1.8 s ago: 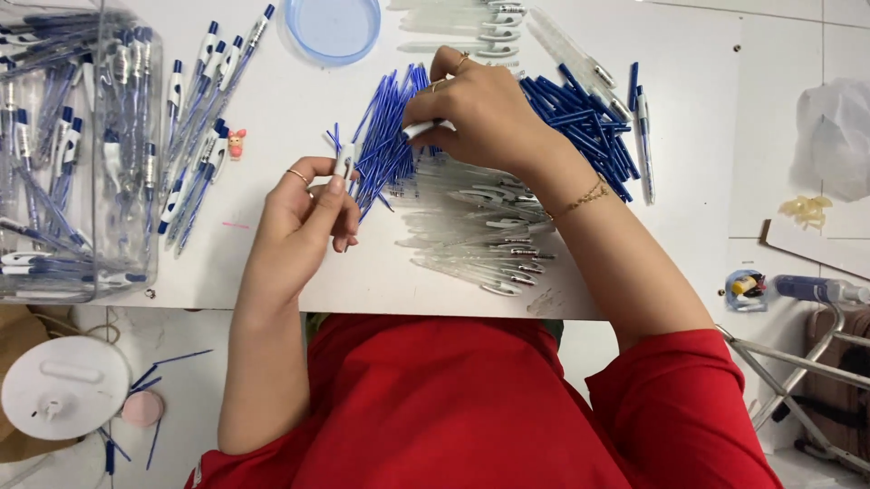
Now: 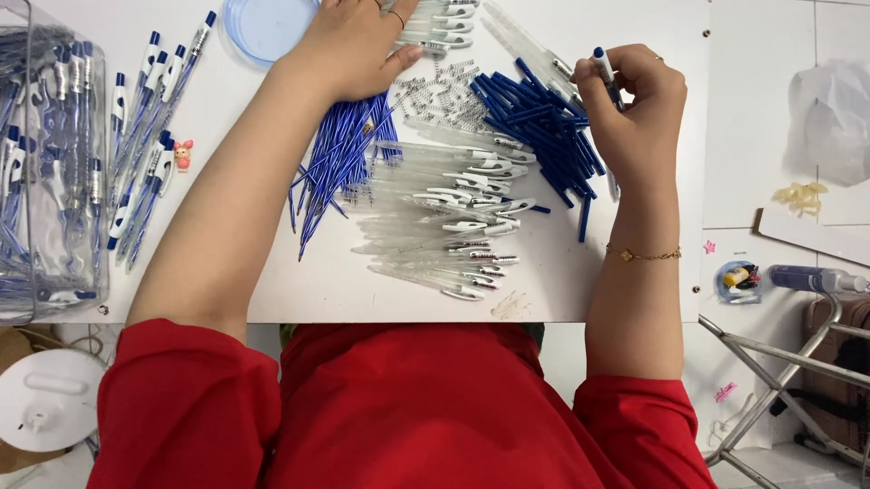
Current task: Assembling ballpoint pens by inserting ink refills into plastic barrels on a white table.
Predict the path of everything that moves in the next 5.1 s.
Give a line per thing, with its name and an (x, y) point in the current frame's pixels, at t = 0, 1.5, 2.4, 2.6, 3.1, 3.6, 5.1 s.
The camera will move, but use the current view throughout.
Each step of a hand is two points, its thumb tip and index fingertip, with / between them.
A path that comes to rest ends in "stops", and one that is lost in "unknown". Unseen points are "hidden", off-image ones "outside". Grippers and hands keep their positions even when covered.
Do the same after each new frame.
blue and white ballpoint pen: (610, 84) (599, 92) hidden hidden (526, 198) (475, 243) (625, 206)
blue and white ballpoint pen: hidden hidden hidden hidden (176, 182) (176, 182) (446, 301)
right hand: (583, 66)/(591, 92) (576, 77)/(579, 100) (595, 53)/(567, 91) (616, 61)/(579, 105) (605, 137)/(583, 145) (543, 196)/(526, 188) (490, 262)/(516, 317)

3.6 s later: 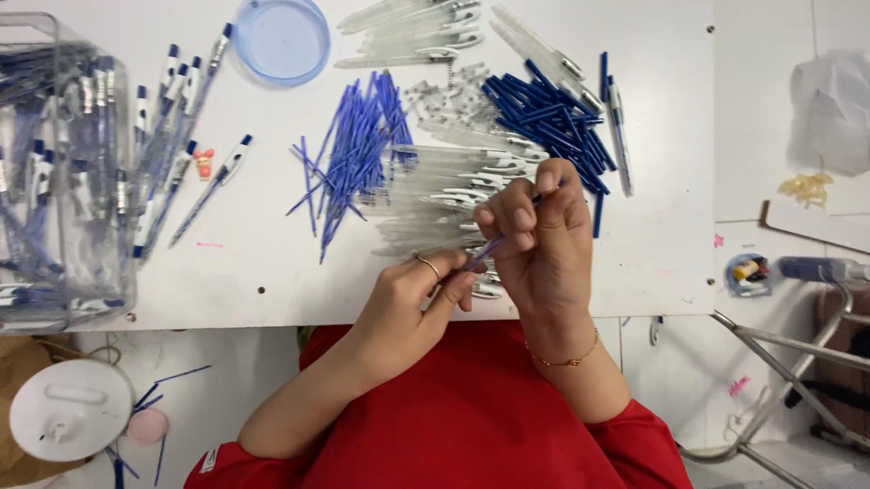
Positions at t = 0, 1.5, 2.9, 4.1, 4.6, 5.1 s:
blue and white ballpoint pen: (500, 239) (650, 195) stops
blue and white ballpoint pen: (212, 190) (476, 295) (384, 245) (374, 243) (441, 88) (476, 243)
blue ink refill with plunger tube: hidden hidden (608, 198) (616, 203) (609, 198) (547, 239)
left hand: (476, 276)/(479, 271) (466, 295)/(468, 289) (375, 252)/(378, 234) (362, 252)/(365, 246) (443, 101)/(443, 82) (472, 253)/(479, 248)
right hand: (568, 191)/(549, 184) (515, 258)/(541, 311) (672, 184)/(646, 207) (680, 191)/(660, 210) (675, 182)/(657, 205) (586, 204)/(569, 234)

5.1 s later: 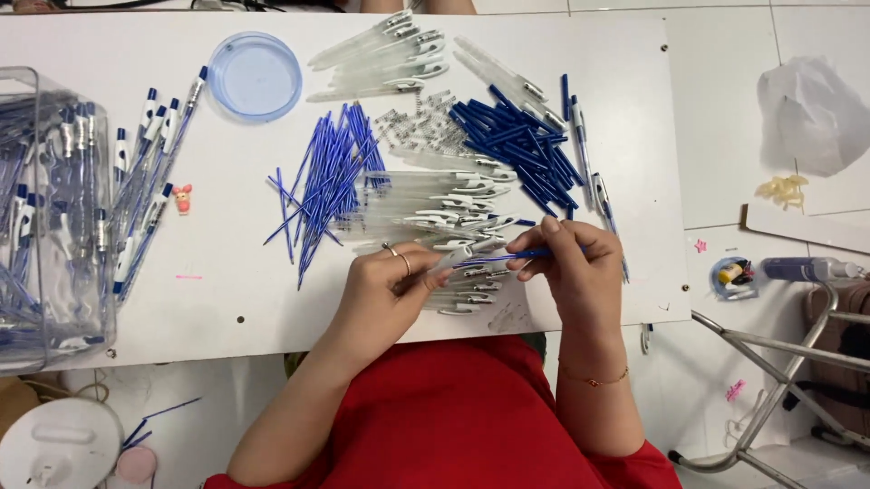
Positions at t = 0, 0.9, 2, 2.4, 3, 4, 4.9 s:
blue and white ballpoint pen: (442, 264) (282, 255) hidden hidden hidden hidden hidden
blue ink refill with plunger tube: (514, 255) (568, 225) hidden hidden hidden hidden hidden
blue and white ballpoint pen: (145, 240) (145, 240) (145, 240) (149, 219) (160, 208) (354, 265) (305, 144)
left hand: (441, 273)/(448, 268) (284, 239)/(270, 226) (273, 241)/(243, 211) (162, 228)/(144, 213) (154, 231)/(146, 219) (359, 268)/(363, 249) (310, 153)/(329, 144)
right hand: (548, 219)/(535, 249) (591, 201)/(567, 226) (515, 121)/(506, 123) (542, 64)/(531, 57) (536, 150)/(519, 152) (622, 179)/(609, 222) (617, 180)/(600, 204)

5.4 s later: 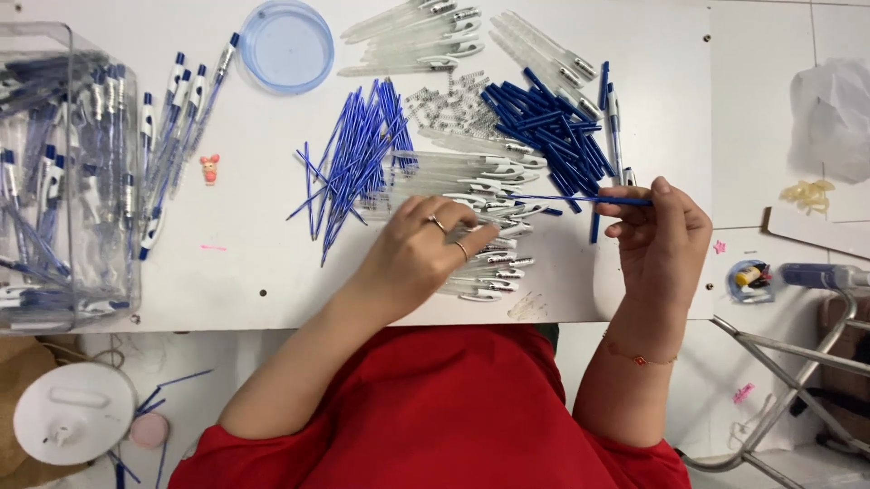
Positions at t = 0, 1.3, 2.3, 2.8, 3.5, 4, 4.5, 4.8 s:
blue and white ballpoint pen: (469, 217) (489, 210) (489, 210) (489, 210) (489, 210) hidden hidden hidden
blue ink refill with plunger tube: (585, 198) (561, 188) hidden hidden hidden hidden hidden hidden
blue and white ballpoint pen: hidden hidden hidden (189, 135) (424, 260) (419, 252) (408, 204) (376, 113)
blue ink refill with plunger tube: hidden hidden hidden hidden (651, 230) (530, 259) (492, 203) (521, 124)
left hand: (472, 234)/(488, 227) (318, 202)/(316, 205) (193, 175)/(175, 165) (190, 208)/(179, 190) (392, 278)/(399, 274) (394, 246)/(398, 237) (370, 193)/(366, 179) (354, 95)/(354, 94)
right hand: (659, 185)/(635, 195) (593, 186)/(571, 202) (644, 184)/(649, 197) (635, 186)/(633, 199) (678, 184)/(664, 250) (551, 197)/(523, 228) (516, 195)/(513, 211) (531, 110)/(530, 133)

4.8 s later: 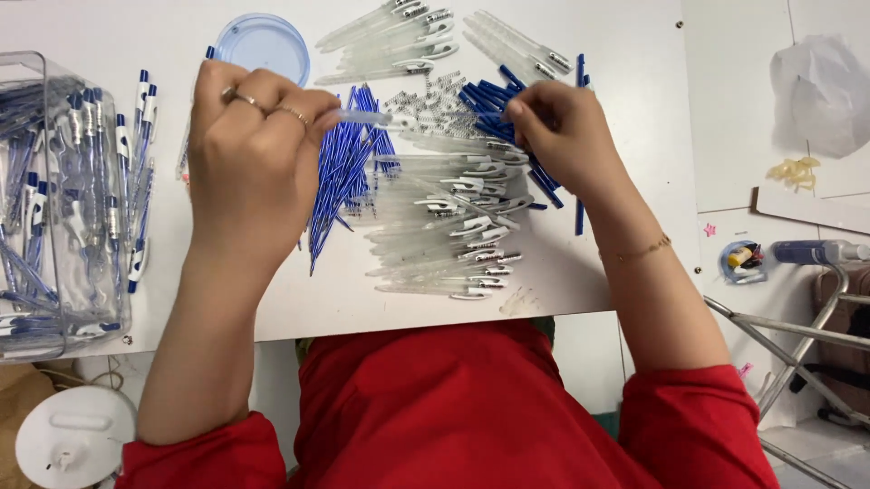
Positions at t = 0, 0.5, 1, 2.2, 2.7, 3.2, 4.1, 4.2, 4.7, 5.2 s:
blue and white ballpoint pen: (353, 117) (396, 102) (240, 182) hidden hidden hidden hidden hidden hidden hidden
blue ink refill with plunger tube: (500, 118) (458, 94) (401, 180) hidden hidden hidden hidden hidden hidden hidden
clear pen barrel with white clip: hidden hidden hidden (408, 132) (376, 16) hidden hidden hidden hidden hidden
blue ballpoint pen with silver band: (209, 57) (209, 57) (209, 57) (209, 57) (209, 57) (206, 83) (426, 269) (396, 270) (351, 166) (332, 135)
blue ink refill with plunger tube: hidden hidden hidden hidden hidden hidden hidden (505, 223) (560, 124) (552, 140)
left hand: (330, 100)/(329, 99) (362, 84)/(370, 90) (190, 199)/(197, 191) (307, 231)/(302, 216) (244, 189)/(242, 180) (203, 120)/(178, 105) (409, 279)/(404, 273) (394, 276)/(390, 269) (346, 168)/(337, 172) (312, 137)/(322, 137)
right hand: (510, 104)/(510, 127) (488, 84)/(484, 88) (431, 156)/(419, 159) (436, 116)/(445, 120) (402, 45)/(380, 7) (545, 150)/(516, 122) (489, 217)/(503, 253) (557, 183)/(549, 208) (619, 108)/(608, 138) (610, 116)/(608, 155)

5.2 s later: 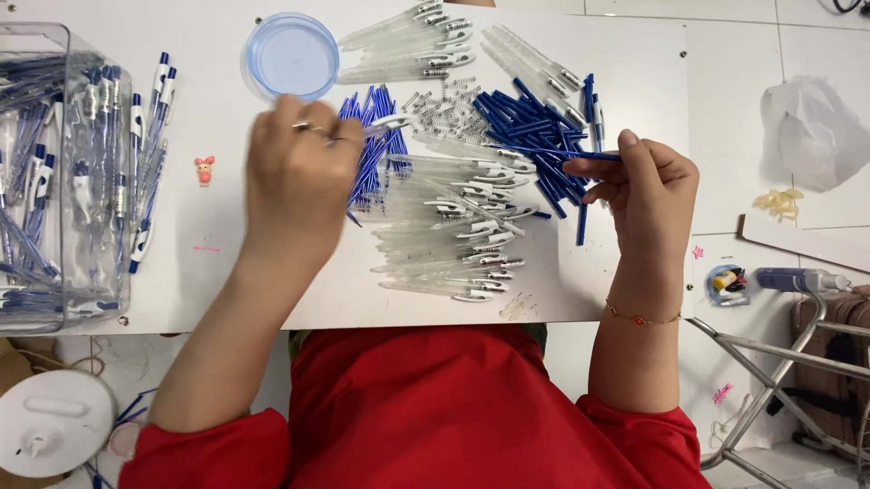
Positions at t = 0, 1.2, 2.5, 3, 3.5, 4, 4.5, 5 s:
blue ballpoint pen with silver band: (364, 130) (451, 239) (544, 64) hidden hidden hidden hidden hidden
blue ink refill with plunger tube: (564, 153) (510, 234) hidden hidden hidden hidden hidden hidden
blue and white ballpoint pen: hidden hidden hidden hidden (180, 119) (137, 89) (464, 288) (397, 245)
left hand: (335, 132)/(346, 133) (465, 253)/(460, 221) (274, 189)/(258, 182) (183, 213)/(176, 202) (184, 169)/(154, 175) (172, 149)/(165, 171) (431, 310)/(417, 312) (384, 262)/(377, 260)
right hand: (621, 136)/(617, 172) (552, 200)/(542, 230) (561, 95)/(563, 100) (564, 133)/(567, 121) (615, 183)/(614, 166) (577, 201)/(573, 188) (516, 230)/(520, 274) (628, 159)/(621, 188)

